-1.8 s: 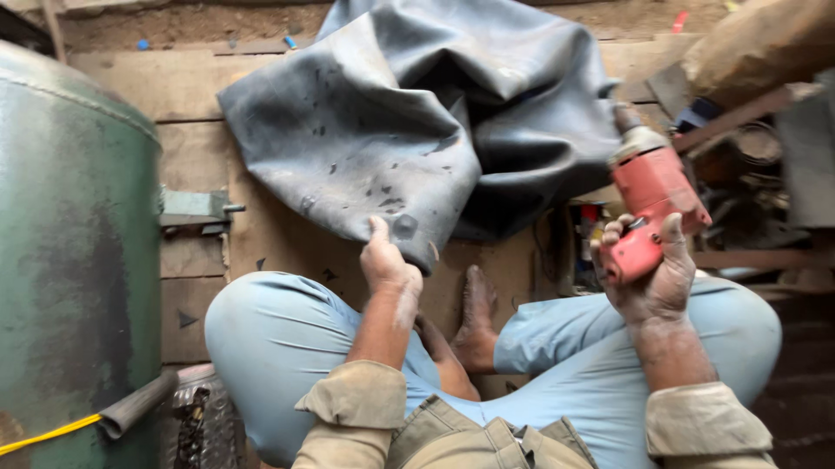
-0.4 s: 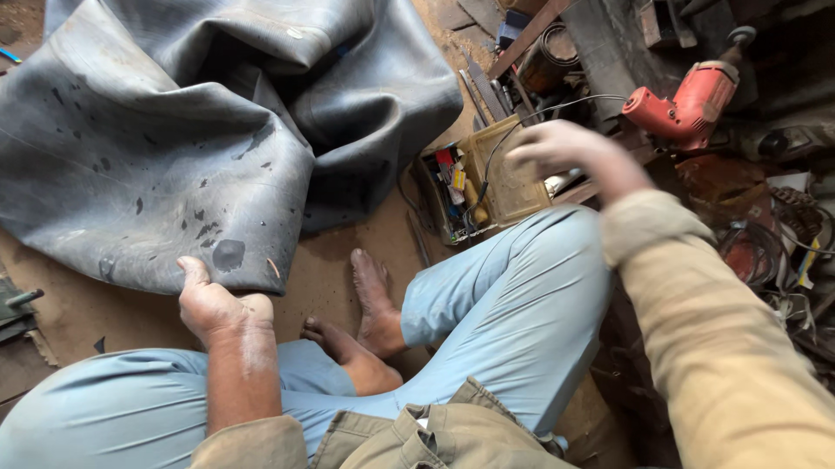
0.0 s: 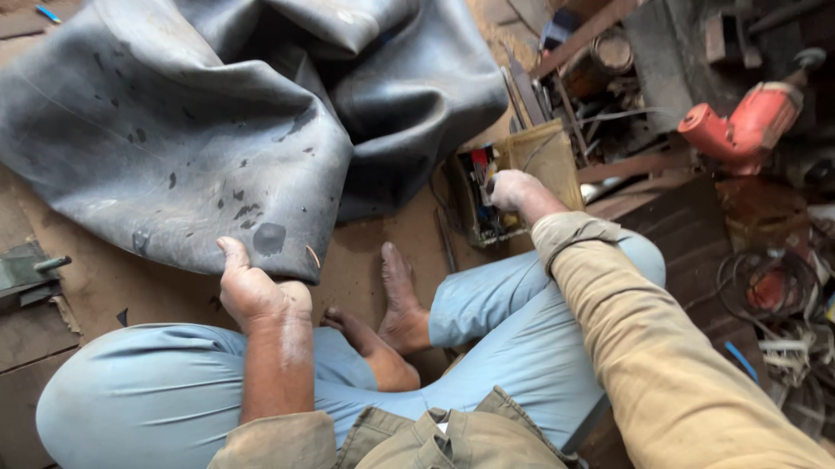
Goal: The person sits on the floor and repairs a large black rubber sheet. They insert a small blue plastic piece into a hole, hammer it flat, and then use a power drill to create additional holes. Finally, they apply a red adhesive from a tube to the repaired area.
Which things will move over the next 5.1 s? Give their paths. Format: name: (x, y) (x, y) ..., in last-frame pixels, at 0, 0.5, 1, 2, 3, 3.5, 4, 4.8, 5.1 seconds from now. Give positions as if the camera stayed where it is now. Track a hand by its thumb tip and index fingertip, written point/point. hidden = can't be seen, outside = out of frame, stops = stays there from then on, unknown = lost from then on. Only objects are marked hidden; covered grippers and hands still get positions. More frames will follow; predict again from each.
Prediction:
black rubber sheet: (261, 117) (241, 116) (238, 149) (244, 156) (251, 142) (244, 142) (248, 132) (222, 139) (215, 143)
red and silver adhesive tube: (481, 169) (472, 175) (495, 148) (286, 331) (279, 328) (287, 318) (296, 314) (294, 284) (291, 248)
left hand: (212, 235)/(236, 227) (213, 232)/(239, 225) (194, 261)/(231, 235) (262, 276)/(265, 276) (271, 258)/(270, 268) (271, 261)/(273, 262) (280, 256)/(278, 258) (252, 247)/(266, 249) (237, 256)/(258, 254)
right hand: (491, 198)/(490, 194) (468, 166)/(482, 164) (513, 122)/(512, 124) (300, 287)/(308, 270) (302, 326)/(297, 316) (303, 316)/(288, 293) (297, 281)/(324, 333) (320, 252)/(315, 270) (296, 232)/(304, 216)

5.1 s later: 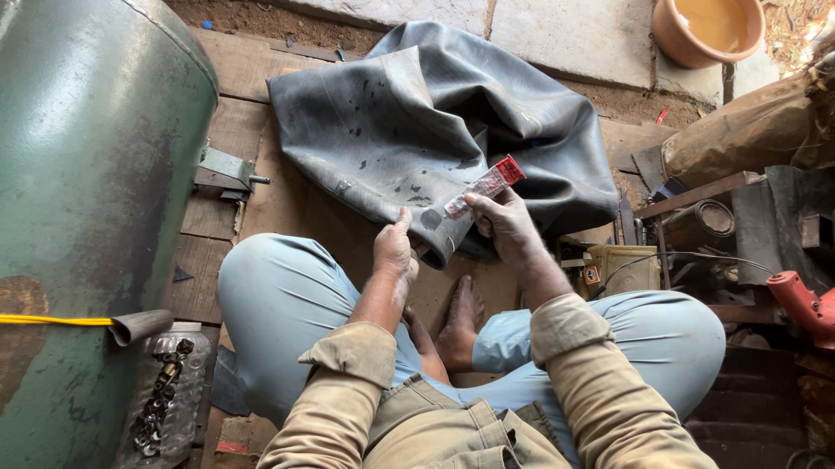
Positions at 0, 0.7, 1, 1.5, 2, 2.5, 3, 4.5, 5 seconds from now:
red and silver adhesive tube: (484, 188) (466, 189) (466, 187) (463, 187) (468, 188) (458, 189) (486, 176) (431, 229) (430, 230)
left hand: (404, 208)/(413, 216) (402, 205)/(417, 213) (400, 205)/(416, 212) (401, 206)/(416, 212) (398, 205)/(414, 211) (400, 208)/(415, 212) (400, 208)/(414, 213) (435, 239)/(419, 225) (434, 243)/(418, 226)
right hand: (471, 196)/(476, 192) (455, 189)/(458, 188) (455, 188)/(457, 188) (452, 187)/(453, 187) (456, 189)/(458, 189) (446, 191)/(449, 192) (483, 172)/(480, 179) (484, 203)/(475, 218) (473, 211)/(462, 206)

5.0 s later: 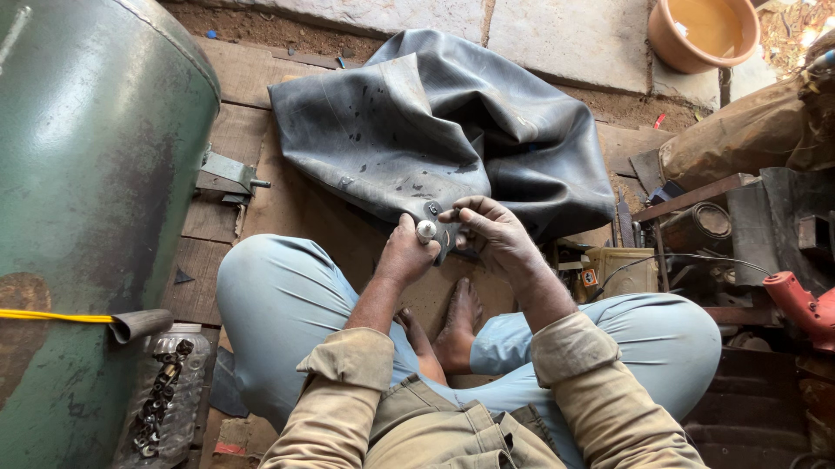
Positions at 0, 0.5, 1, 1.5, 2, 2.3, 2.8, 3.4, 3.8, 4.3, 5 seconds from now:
red and silver adhesive tube: (425, 231) (423, 231) (427, 234) (433, 231) (426, 234) (431, 232) (522, 180) (469, 193) stops
left hand: (430, 244)/(414, 226) (430, 243)/(412, 228) (431, 242)/(414, 230) (434, 239)/(419, 229) (435, 237)/(415, 233) (449, 244)/(414, 227) (401, 205)/(414, 204) (399, 199)/(418, 200) (422, 218)/(417, 215) stops
right hand: (467, 211)/(456, 206) (434, 223)/(430, 215) (433, 231)/(434, 220) (419, 229)/(445, 233) (421, 227)/(440, 235) (428, 231)/(442, 228) (496, 207)/(495, 189) (441, 208)/(451, 204) (438, 207)/(449, 203) (440, 206)/(449, 207) (441, 208)/(440, 211)

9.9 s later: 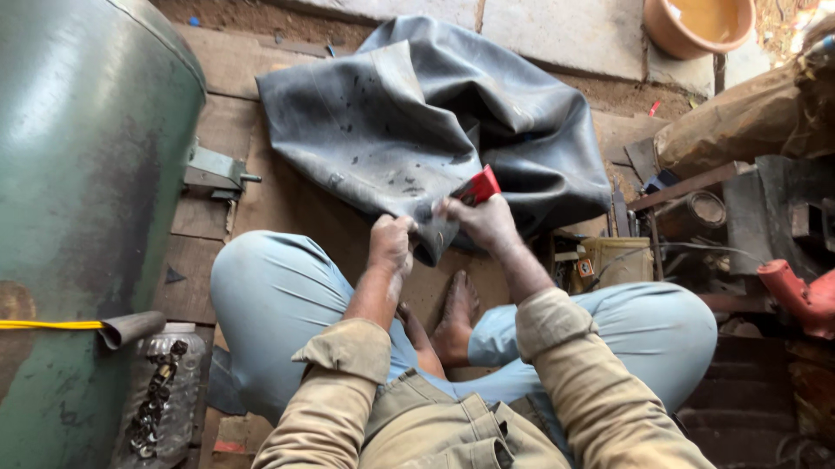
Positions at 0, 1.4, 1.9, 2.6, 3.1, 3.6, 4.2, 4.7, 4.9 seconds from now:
black rubber sheet: (431, 129) (429, 133) (428, 129) (431, 128) (445, 127) (475, 124) (501, 109) (490, 98) (475, 101)
red and silver adhesive tube: (475, 189) (458, 193) (458, 191) (471, 181) (566, 172) (598, 261) (558, 276) stops
left hand: (412, 221)/(408, 219) (410, 223)/(407, 224) (411, 222)/(407, 219) (411, 225)/(406, 223) (410, 217)/(403, 219) (415, 181)/(426, 178) (425, 166)/(427, 166) (419, 170)/(425, 169) (416, 175)/(424, 173)
right hand: (442, 201)/(441, 205) (432, 213)/(434, 215) (429, 212)/(437, 215) (441, 197)/(440, 203) (562, 174)/(547, 181) (592, 265)/(598, 272) (578, 288)/(578, 283) (579, 285)/(581, 285) (577, 267)/(582, 270)

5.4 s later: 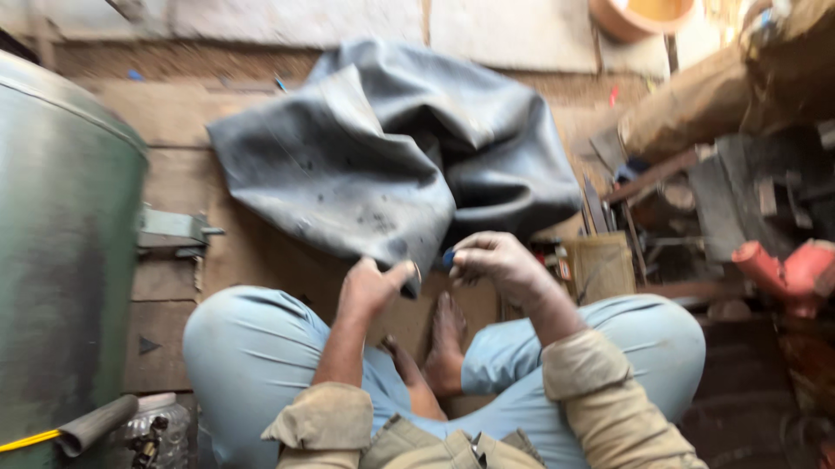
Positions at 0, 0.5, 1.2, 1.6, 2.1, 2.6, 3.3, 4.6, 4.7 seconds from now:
small blue patch: (449, 258) (431, 270) (429, 270) (426, 263) (424, 267) stops
left hand: (409, 265)/(384, 265) (410, 270)/(411, 272) (414, 271)/(399, 256) (417, 267)/(395, 256) stops
right hand: (460, 253)/(453, 256) (432, 277)/(427, 263) (439, 255)/(429, 259) (436, 254)/(426, 247) (432, 257)/(421, 256) (431, 259)/(422, 255) (426, 262)/(420, 257) stops

